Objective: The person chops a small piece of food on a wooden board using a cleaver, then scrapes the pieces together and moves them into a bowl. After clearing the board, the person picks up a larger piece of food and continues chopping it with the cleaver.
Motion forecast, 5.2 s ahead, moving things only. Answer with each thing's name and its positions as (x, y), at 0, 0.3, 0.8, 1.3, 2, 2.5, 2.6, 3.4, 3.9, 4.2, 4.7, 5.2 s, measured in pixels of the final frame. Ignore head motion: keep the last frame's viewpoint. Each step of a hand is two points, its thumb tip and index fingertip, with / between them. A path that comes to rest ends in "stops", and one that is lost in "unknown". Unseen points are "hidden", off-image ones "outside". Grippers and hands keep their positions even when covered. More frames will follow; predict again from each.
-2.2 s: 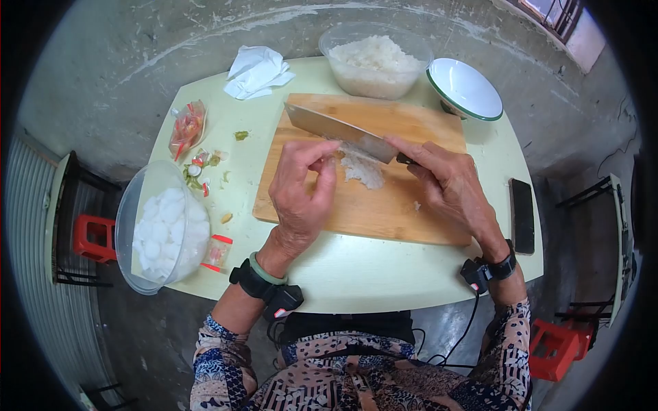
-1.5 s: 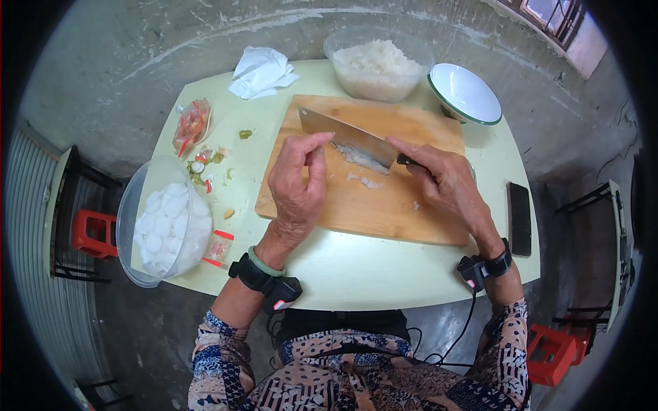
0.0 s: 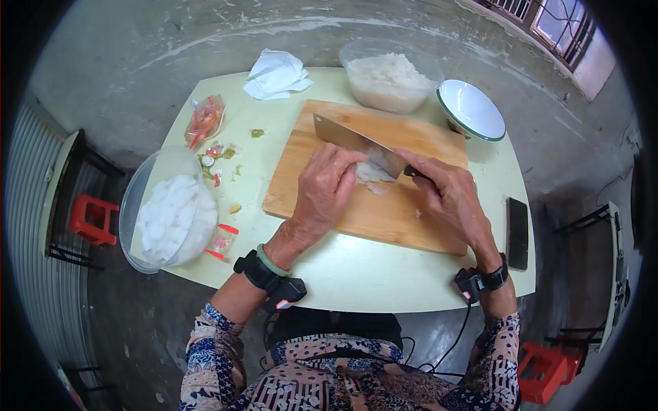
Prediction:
steel cleaver with black handle: (372, 151) (366, 150) (378, 144) (365, 153) (372, 142) (383, 136) (386, 138) (439, 202) (449, 220) (397, 213) (390, 201) (444, 50)
pile of chopped white vegetable: (372, 173) (372, 173) (372, 173) (372, 173) (372, 173) (372, 173) (372, 173) (372, 173) (372, 173) (371, 178) (365, 160) hidden
left hand: (350, 170)/(360, 160) (349, 172)/(361, 161) (360, 183)/(368, 170) (338, 165)/(353, 153) (337, 161)/(349, 151) (368, 177)/(376, 148) (383, 197)/(393, 165) (364, 177)/(355, 147) (354, 171)/(349, 147) (370, 186)/(368, 155) (368, 172)/(366, 138) (378, 137)/(377, 104)
right hand: (424, 180)/(402, 149) (420, 181)/(400, 148) (426, 178)/(407, 146) (417, 184)/(398, 151) (420, 178)/(406, 143) (418, 172)/(411, 148) (423, 178)/(416, 154) (473, 248)/(469, 216) (464, 266)/(469, 234) (412, 262)/(417, 224) (415, 241)/(405, 210) (473, 90)/(467, 52)

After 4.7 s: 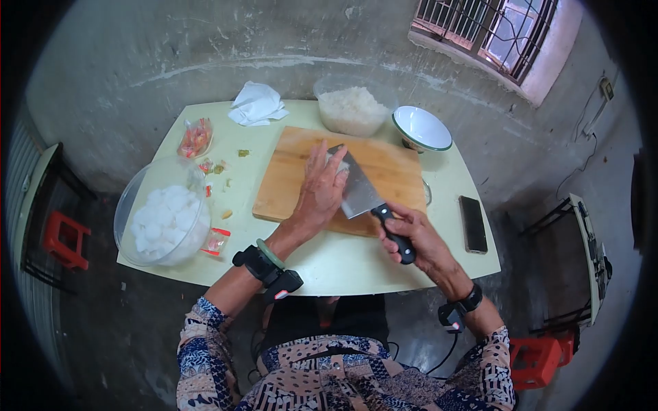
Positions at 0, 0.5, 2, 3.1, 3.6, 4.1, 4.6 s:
steel cleaver with black handle: (362, 194) (397, 80) (401, 111) (409, 105) (427, 165) (426, 205) (357, 213)
left hand: (343, 175)/(340, 149) (349, 147)/(348, 123) (393, 113)/(395, 94) (375, 126)/(377, 87) (361, 112)/(353, 88) (315, 149)/(311, 136) (316, 153)/(314, 140)
right hand: (386, 220)/(374, 203) (419, 107)/(414, 79) (431, 128)/(422, 117) (445, 133)/(425, 115) (459, 189)/(451, 174) (446, 235)/(441, 220) (384, 249)/(379, 229)

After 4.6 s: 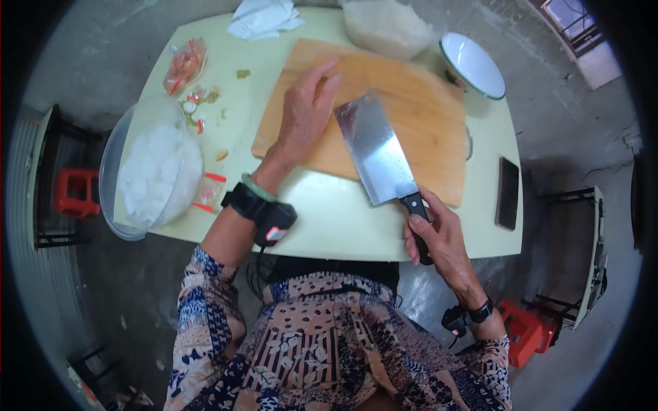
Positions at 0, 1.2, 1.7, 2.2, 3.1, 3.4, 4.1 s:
steel cleaver with black handle: (385, 164) (392, 123) (362, 146) (396, 120) (336, 158) (399, 90) (450, 54)
left hand: (337, 79)/(335, 61) (312, 72)/(311, 58) (307, 71)/(308, 58) (248, 50)/(250, 35) (282, 148)/(286, 120) (342, 113)/(345, 68) (431, 46)/(426, 33)
right hand: (411, 219)/(409, 187) (420, 165)/(416, 139) (392, 187)/(387, 162) (426, 162)/(422, 139) (376, 197)/(366, 166) (433, 141)/(421, 112) (482, 94)/(465, 73)

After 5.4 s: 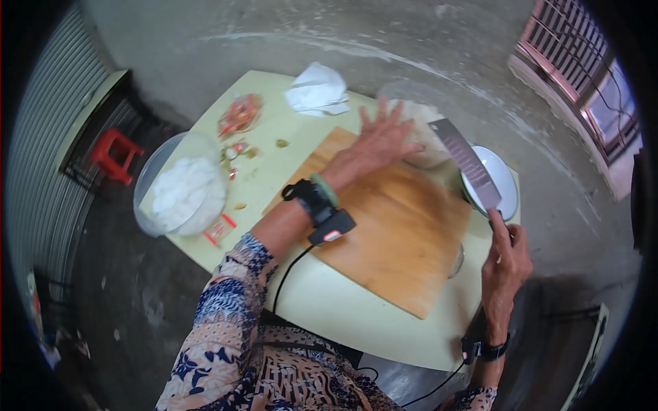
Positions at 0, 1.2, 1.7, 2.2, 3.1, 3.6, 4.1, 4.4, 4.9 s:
steel cleaver with black handle: (477, 181) (404, 231) (398, 220) (372, 190) (369, 180) (370, 188) (366, 191) (365, 189) (372, 194)
left hand: (418, 150)/(406, 113) (264, 152)/(266, 149) (363, 200)/(364, 194) (353, 205)/(346, 201) (358, 214)/(351, 210) stops
right hand: (500, 243)/(493, 211) (439, 277)/(433, 251) (420, 259)/(421, 243) (399, 236)/(390, 192) (395, 242)/(386, 190) (396, 243)/(387, 196) (396, 246)/(382, 197) (393, 246)/(381, 197) (400, 246)/(385, 200)

